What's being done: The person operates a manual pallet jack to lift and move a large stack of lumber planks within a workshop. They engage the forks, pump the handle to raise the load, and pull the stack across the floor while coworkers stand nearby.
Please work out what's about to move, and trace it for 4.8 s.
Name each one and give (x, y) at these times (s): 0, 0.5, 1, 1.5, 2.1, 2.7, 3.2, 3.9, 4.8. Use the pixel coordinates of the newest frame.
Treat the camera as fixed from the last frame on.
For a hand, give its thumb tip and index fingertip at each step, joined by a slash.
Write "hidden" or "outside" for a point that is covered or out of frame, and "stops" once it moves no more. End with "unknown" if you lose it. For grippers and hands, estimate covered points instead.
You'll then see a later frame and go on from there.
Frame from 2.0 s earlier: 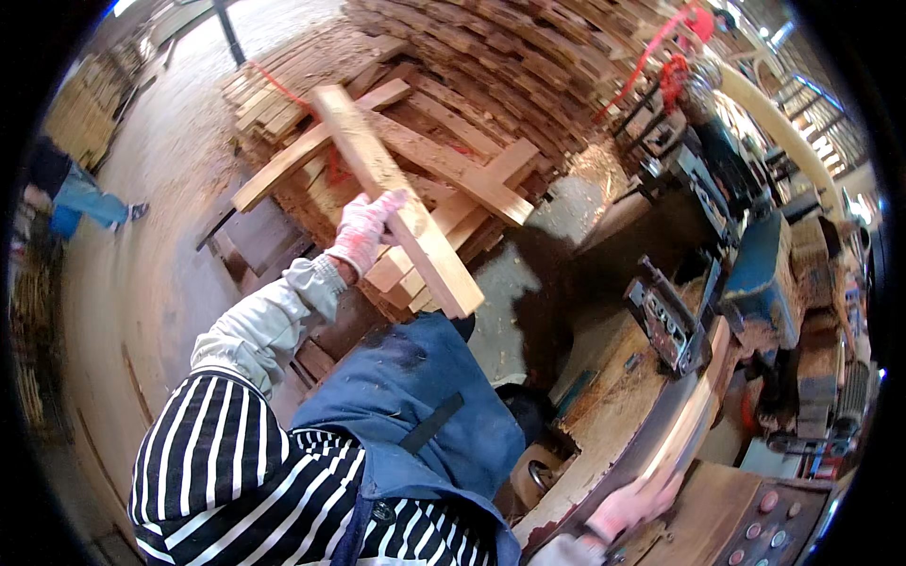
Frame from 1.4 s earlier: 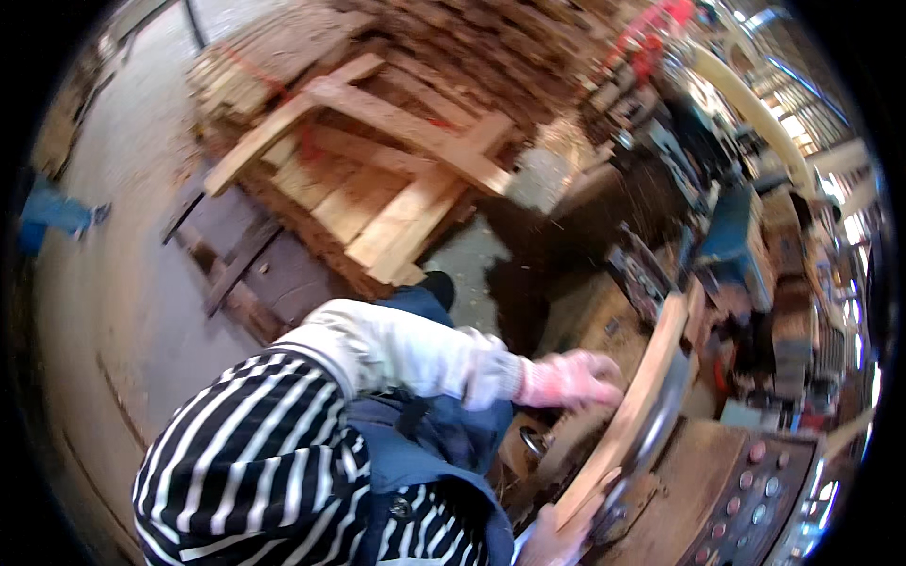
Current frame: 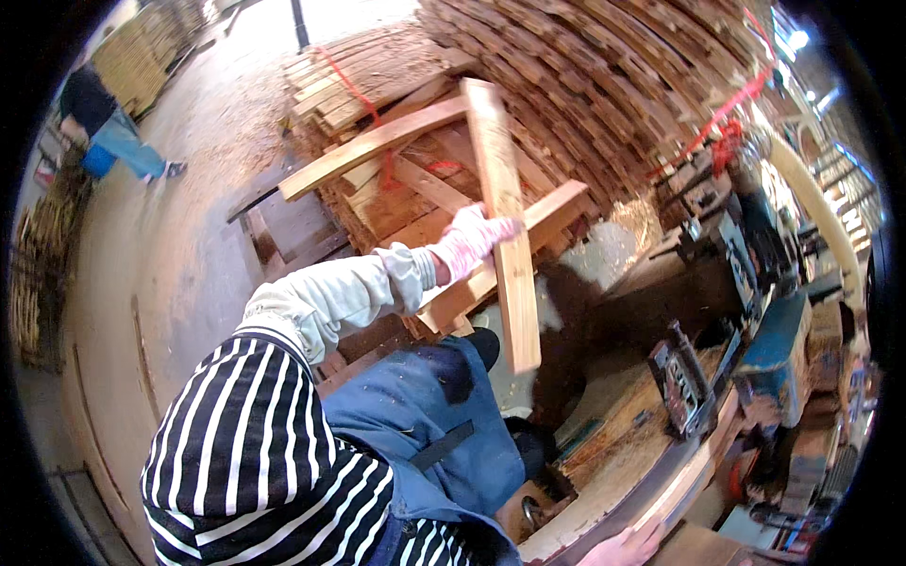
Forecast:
light wooden plank: (692, 474) (710, 438) hidden hidden hidden hidden hidden hidden hidden
light wooden plank: (503, 226) (666, 427) (684, 485) (749, 436) (681, 477) hidden hidden hidden hidden
light wooden plank: (371, 143) (371, 143) (383, 133) (381, 136) (397, 159) (674, 460) (703, 524) (620, 540) (714, 454)
pair of light wooden planks: (512, 248) (512, 248) (512, 248) (512, 248) (512, 248) (512, 248) (524, 228) (522, 243) (671, 423)
left hand: (518, 226)/(511, 220) (647, 479)/(648, 455) (389, 159)/(374, 124) (352, 179)/(349, 147) (379, 191)/(377, 170) (590, 529)/(636, 476) (492, 270)/(499, 209) (487, 271)/(500, 225) (634, 489)/(655, 424)
right hand: (635, 523)/(660, 520) (578, 525)/(622, 515) (570, 550)/(616, 559) (635, 530)/(656, 531) (627, 525)/(655, 511) (548, 540)/(607, 540) (588, 562)/outside outside (564, 517)/(623, 500)

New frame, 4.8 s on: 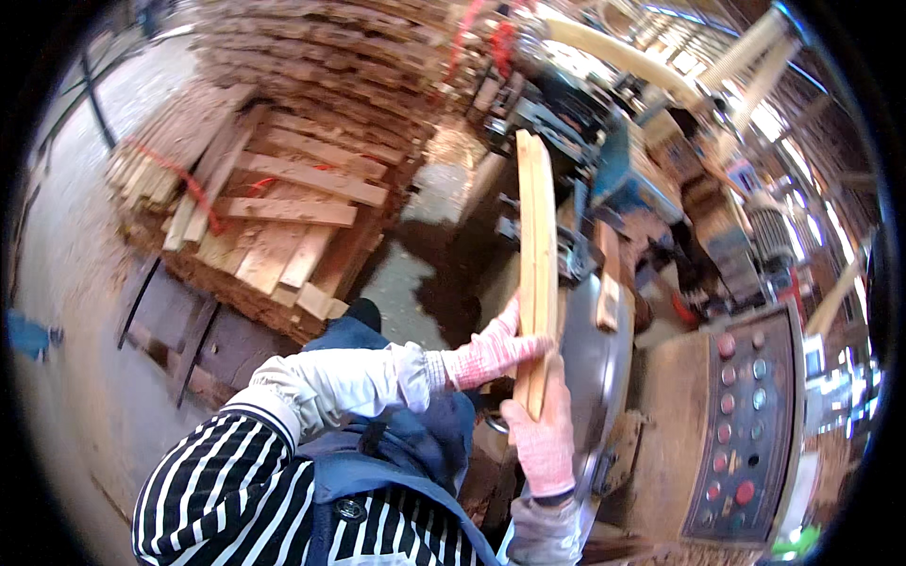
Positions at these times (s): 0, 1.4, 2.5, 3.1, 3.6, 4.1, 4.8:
pair of light wooden planks: (537, 269) (590, 396) hidden hidden hidden hidden hidden
left hand: (552, 344)/(538, 286) (374, 379)/(371, 361) (373, 368)/(377, 353) (362, 331)/(372, 328) (366, 357)/(370, 345) (354, 341)/(363, 332) (375, 376)/(377, 358)
right hand: (512, 405)/(557, 362) (545, 497)/(564, 479) (670, 565)/(680, 562) (664, 538)/(675, 529) (668, 533)/(688, 531) (671, 536)/(675, 534) (679, 523)/(688, 522)

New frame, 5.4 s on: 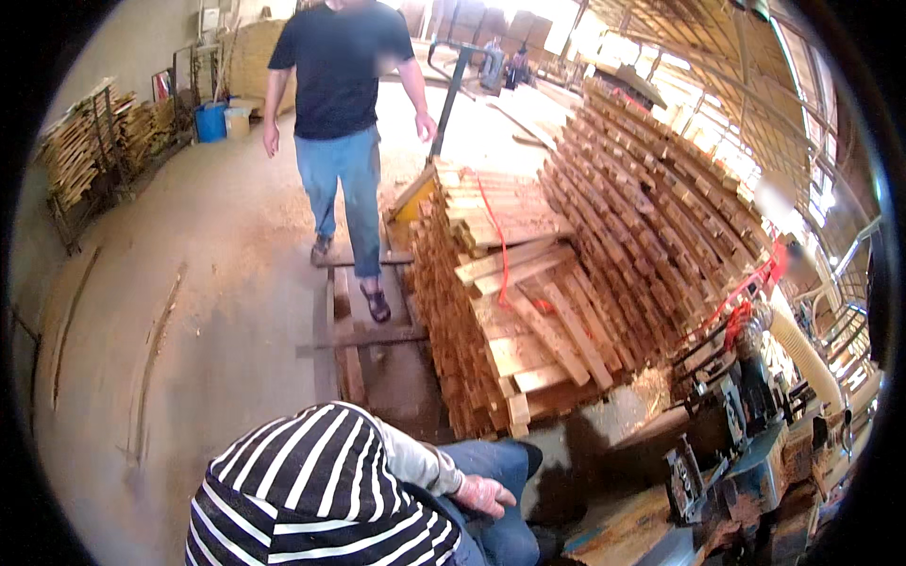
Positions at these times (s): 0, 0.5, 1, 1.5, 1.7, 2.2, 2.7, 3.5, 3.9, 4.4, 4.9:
left hand: (498, 516)/(511, 505) (499, 516)/(512, 505) (500, 507)/(508, 498) (500, 502)/(507, 493) (499, 501)/(507, 492) (500, 500)/(507, 492) (500, 500)/(508, 490) (499, 500)/(506, 491) (499, 501)/(507, 493) (572, 398)/(581, 369) (542, 357)/(540, 329)
right hand: outside outside outside outside outside outside outside outside outside (635, 524)/(644, 518) (627, 483)/(626, 480)

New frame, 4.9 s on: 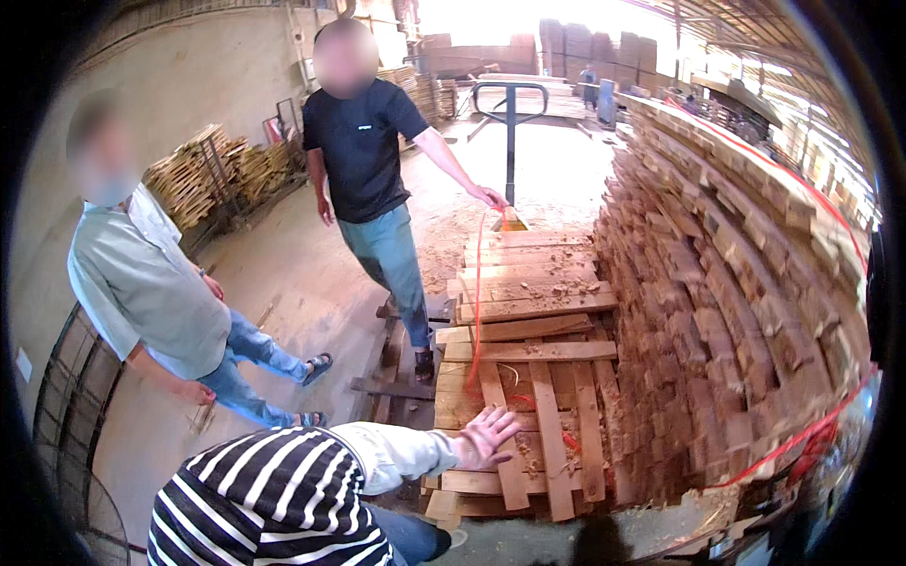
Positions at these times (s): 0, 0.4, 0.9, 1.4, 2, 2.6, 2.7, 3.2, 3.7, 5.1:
left hand: (506, 459)/(516, 425) (412, 523)/(417, 523) (391, 513)/(390, 510) (364, 538)/(362, 529) (363, 546)/(364, 542) (324, 545)/(333, 535) outside (261, 537)/(265, 540) (277, 531)/(283, 532) (240, 496)/(246, 500)
right hand: outside outside outside outside outside outside outside outside outside (421, 536)/(423, 536)

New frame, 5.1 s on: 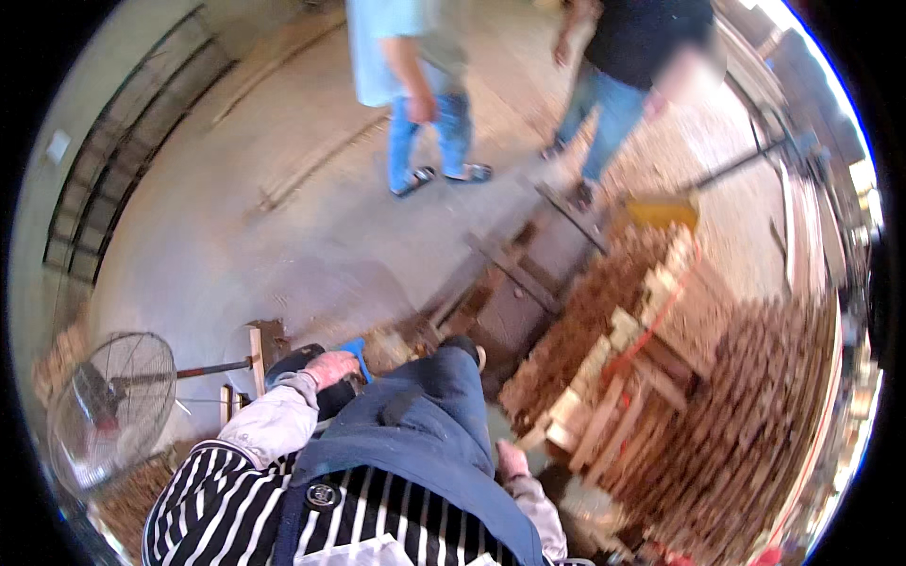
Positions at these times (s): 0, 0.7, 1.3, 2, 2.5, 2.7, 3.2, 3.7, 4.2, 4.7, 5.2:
left hand: (356, 366)/(355, 366) (327, 356)/(329, 355) (313, 219)/(319, 221) (371, 101)/(368, 107) (438, 71)/(435, 75) (447, 67)/(442, 72) (449, 60)/(446, 67) (449, 64)/(446, 70) (443, 65)/(441, 70) (431, 63)/(430, 67) (438, 60)/(436, 66)
right hand: (495, 444)/(494, 443) (482, 364)/(483, 370) (458, 263)/(455, 264) (435, 227)/(436, 232) (491, 185)/(492, 191) (514, 166)/(515, 172) (483, 166)/(486, 173) (497, 169)/(500, 177) (496, 184)/(495, 193) (487, 154)/(485, 164) (478, 158)/(478, 165)

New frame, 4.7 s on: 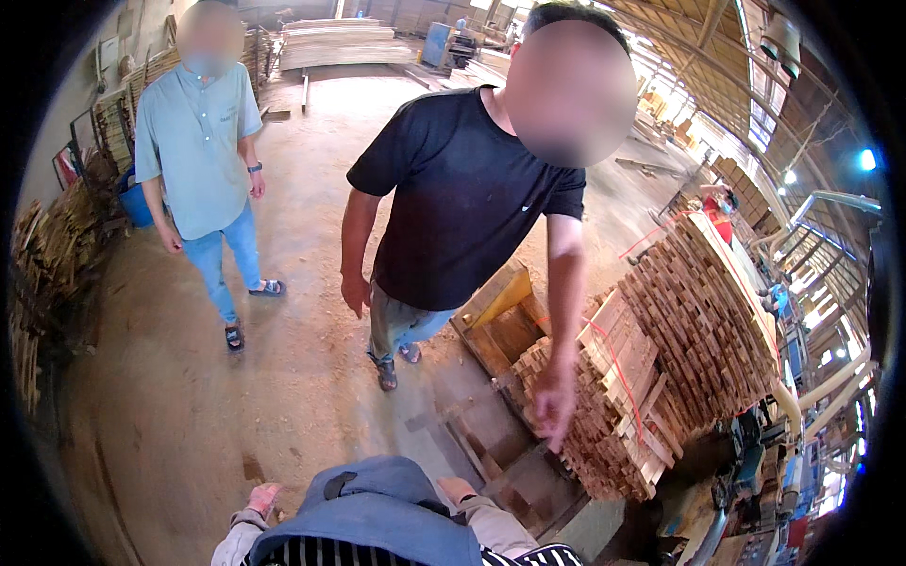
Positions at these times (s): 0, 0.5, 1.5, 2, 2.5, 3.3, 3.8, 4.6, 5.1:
left hand: (280, 489)/(281, 488) (270, 473)/(273, 474) (242, 410)/(243, 416) (235, 382)/(236, 386) (237, 307)/(239, 313) (302, 226)/(299, 232) (353, 189)/(354, 195) (365, 181)/(366, 186) (359, 156)/(360, 160)
right hand: (434, 482)/(436, 483) (433, 491)/(434, 489) (394, 452)/(401, 451) (377, 418)/(381, 424) (325, 378)/(326, 385) (328, 352)/(327, 357) (336, 292)/(335, 298) (358, 265)/(356, 272) (311, 230)/(310, 235)

